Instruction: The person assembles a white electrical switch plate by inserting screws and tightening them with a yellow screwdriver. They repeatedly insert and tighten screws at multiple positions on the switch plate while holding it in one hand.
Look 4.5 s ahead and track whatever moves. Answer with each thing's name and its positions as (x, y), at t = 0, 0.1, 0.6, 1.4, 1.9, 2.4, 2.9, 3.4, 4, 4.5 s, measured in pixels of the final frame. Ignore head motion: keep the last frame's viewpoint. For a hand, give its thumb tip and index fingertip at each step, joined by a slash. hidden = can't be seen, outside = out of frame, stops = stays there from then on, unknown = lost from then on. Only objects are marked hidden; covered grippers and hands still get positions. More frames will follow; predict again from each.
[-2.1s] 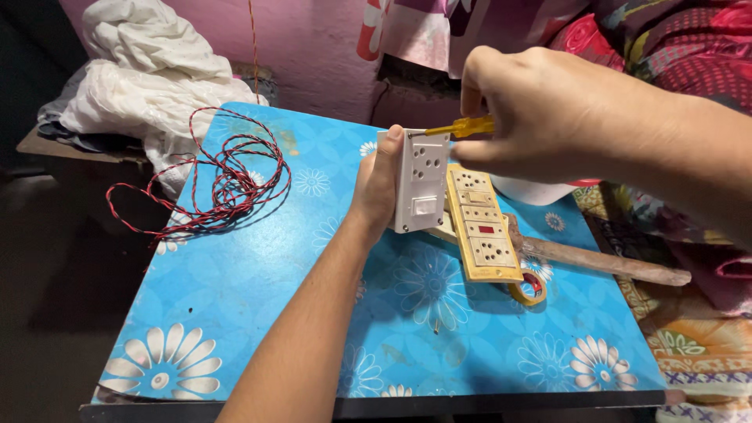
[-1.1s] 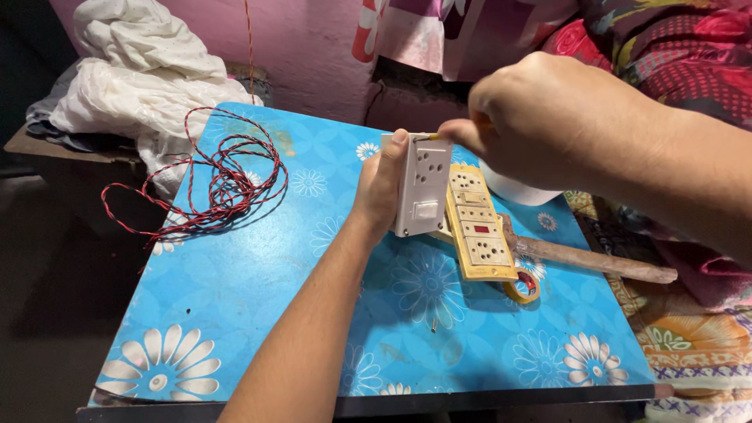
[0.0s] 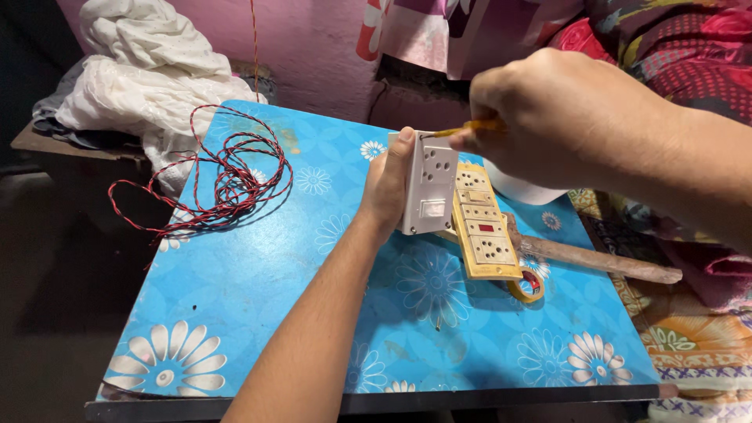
white switch and socket box: (430, 184) (429, 183) (430, 184) (434, 184) (432, 179) (355, 135) (372, 143) (395, 164) (393, 166) (433, 188)
yellow screwdriver: (474, 126) (444, 133) (444, 136) (479, 128) (446, 132) (450, 225) (452, 297) (489, 248) (499, 179) (529, 199)
left hand: (402, 132)/(435, 148) (402, 132)/(436, 153) (404, 134)/(436, 152) (411, 133)/(441, 152) (394, 124)/(445, 137) (292, 102)/(362, 95) (316, 107)/(382, 109) (348, 116)/(419, 129) (334, 115)/(412, 128) (375, 150)/(448, 151)
right hand: (470, 139)/(496, 131) (470, 134)/(516, 144) (469, 138)/(521, 152) (479, 145)/(496, 122) (463, 121)/(499, 142) (461, 176)/(453, 189) (432, 326)/(443, 309) (468, 253)/(457, 246) (478, 170)/(470, 172) (512, 179)/(506, 185)

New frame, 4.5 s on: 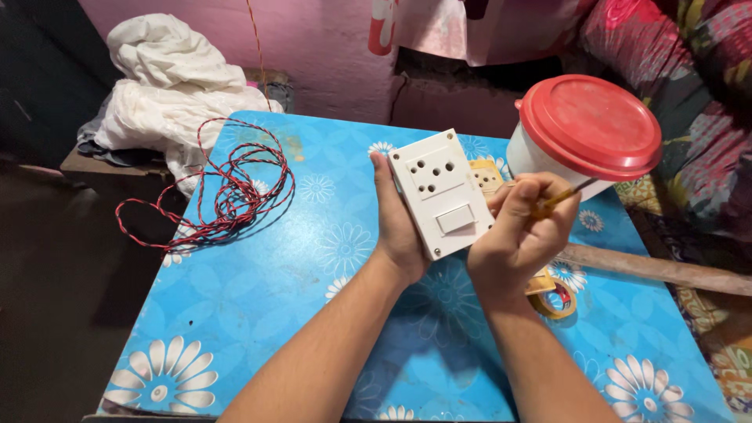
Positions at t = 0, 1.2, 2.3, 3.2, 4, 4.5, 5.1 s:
white switch and socket box: (439, 194) (456, 201) (385, 170) (380, 170) (390, 181) (381, 177) (384, 178)
yellow screwdriver: (549, 206) (595, 207) (451, 204) (470, 205) (433, 228) (437, 225) (440, 226)
left hand: (370, 155)/(458, 150) (388, 171)/(464, 165) (340, 139)/(381, 143) (356, 121)/(371, 133) (386, 125)/(401, 145) (381, 131)/(379, 125) (380, 138)/(380, 125)
right hand: (525, 183)/(520, 189) (567, 185)/(559, 197) (405, 221)/(419, 202) (417, 215)/(430, 180) (400, 231)/(403, 230) (401, 230)/(403, 230) (412, 227)/(418, 236)

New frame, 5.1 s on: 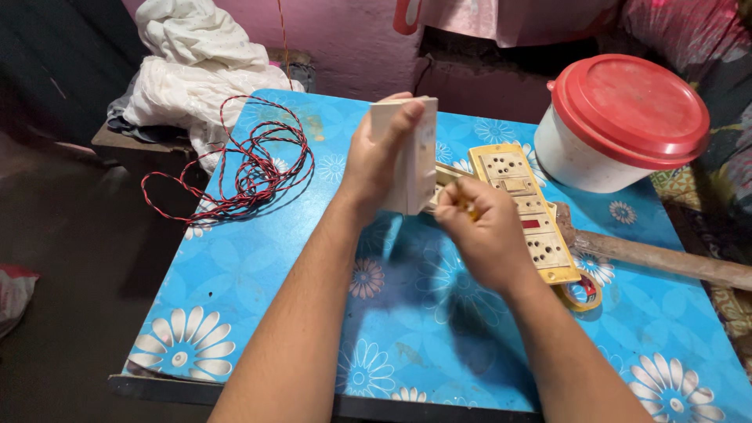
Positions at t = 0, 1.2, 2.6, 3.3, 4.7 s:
white switch and socket box: (411, 155) (384, 139) (351, 133) (370, 131) (406, 135)
yellow screwdriver: (468, 207) (501, 179) (460, 195) (455, 197) (474, 180)
left hand: (410, 111)/(409, 101) (306, 89)/(409, 90) (271, 91)/(363, 76) (301, 91)/(370, 88) (325, 109)/(413, 106)
right hand: (438, 207)/(444, 216) (475, 190)/(454, 177) (465, 200)/(470, 192) (445, 197)/(458, 190) (415, 202)/(452, 154)

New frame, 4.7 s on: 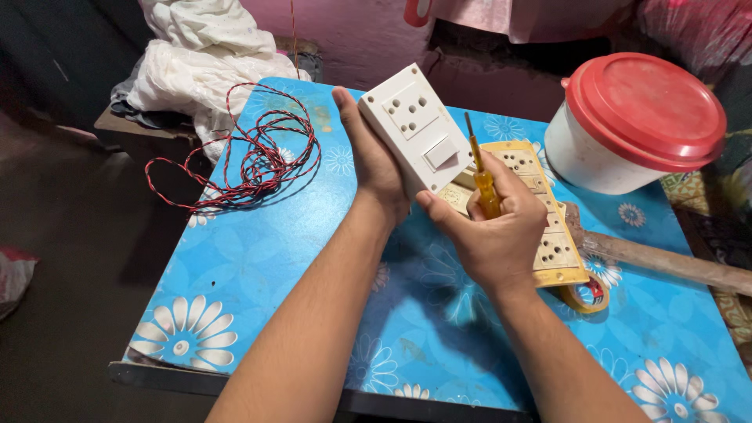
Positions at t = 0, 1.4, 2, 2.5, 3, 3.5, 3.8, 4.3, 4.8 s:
white switch and socket box: (415, 129) (464, 143) (466, 138) (444, 135) (409, 117) (392, 125) (396, 128) (400, 130) (403, 130)
yellow screwdriver: (483, 177) (559, 156) (561, 154) (519, 160) (546, 140) (546, 166) (526, 184) (501, 185) (483, 179)
left hand: (333, 99)/(422, 100) (431, 125)/(486, 132) (437, 124)/(487, 132) (420, 112)/(473, 120) (361, 86)/(418, 85) (349, 89)/(409, 78) (361, 91)/(427, 86) (374, 98)/(425, 92) (382, 100)/(411, 91)
right hand: (423, 197)/(461, 150) (492, 166)/(533, 158) (490, 169)/(536, 160) (467, 173)/(502, 154) (554, 161)/(558, 143) (548, 162)/(551, 162) (522, 183)/(533, 174) (495, 192)/(509, 178) (473, 186)/(492, 175)

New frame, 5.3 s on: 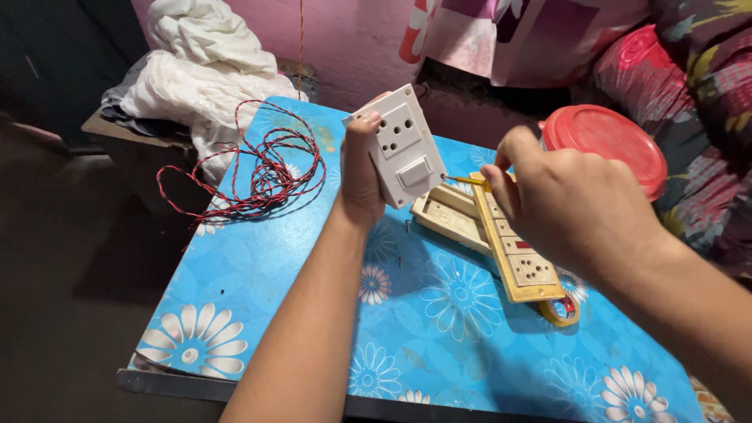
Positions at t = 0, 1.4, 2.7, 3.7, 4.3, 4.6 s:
white switch and socket box: (399, 146) (405, 149) (398, 156) (407, 163) stops
yellow screwdriver: (479, 181) (449, 174) (454, 148) (447, 164) (448, 149) (451, 151)
left hand: (370, 118)/(395, 100) (380, 112)/(411, 121) (362, 114)/(404, 124) (363, 113)/(413, 129) stops
right hand: (487, 174)/(522, 174) (462, 174)/(488, 161) (460, 166)/(472, 145) (457, 162)/(481, 140) (455, 153)/(468, 125) (442, 154)/(478, 139)

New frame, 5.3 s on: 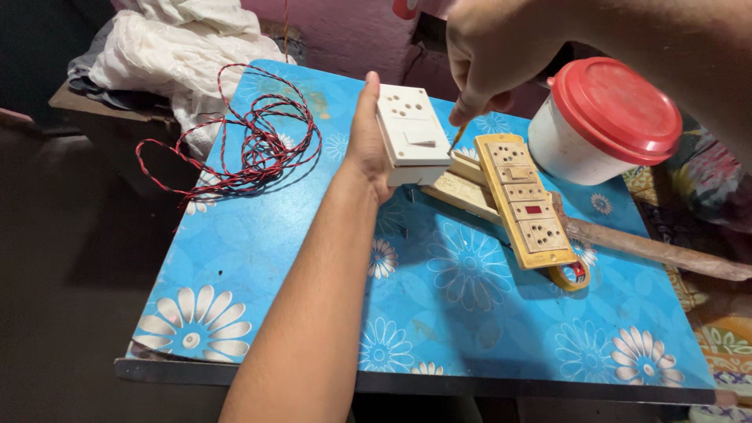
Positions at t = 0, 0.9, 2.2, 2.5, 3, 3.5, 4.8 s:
yellow screwdriver: (462, 129) (470, 133) (464, 139) (474, 128) (469, 135) (474, 120) (470, 149)
right hand: (474, 130)/(497, 105) (482, 138)/(518, 118) (472, 138)/(503, 113) (485, 147)/(518, 122) (472, 132)/(515, 109) (486, 134)/(503, 112) (477, 141)/(514, 108)

